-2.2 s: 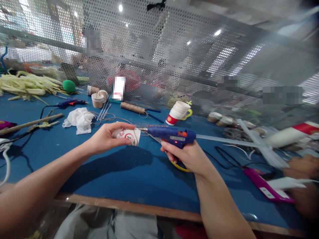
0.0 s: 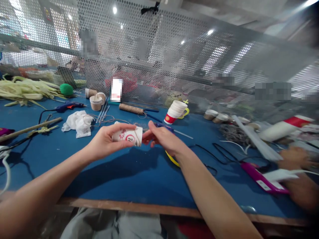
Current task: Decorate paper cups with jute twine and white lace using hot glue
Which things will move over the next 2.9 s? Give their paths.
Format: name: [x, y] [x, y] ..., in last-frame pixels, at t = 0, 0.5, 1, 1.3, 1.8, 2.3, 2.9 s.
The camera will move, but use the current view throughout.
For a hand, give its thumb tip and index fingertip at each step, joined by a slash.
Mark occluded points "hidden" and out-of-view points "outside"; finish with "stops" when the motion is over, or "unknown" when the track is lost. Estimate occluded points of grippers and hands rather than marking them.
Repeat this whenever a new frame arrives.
white paper cup with red print: [129, 136] [135, 148] [133, 147] [133, 148] stops
jute twine strand: [140, 124] [137, 133] [146, 138] stops
left hand: [133, 144]/[135, 130] [137, 158]/[143, 144] [137, 152]/[137, 138] [137, 153]/[138, 139] [138, 155]/[139, 143] stops
right hand: [148, 121]/[143, 138] [141, 134]/[138, 134] [147, 129]/[147, 134] [146, 129]/[146, 134] [143, 130]/[146, 136] stops

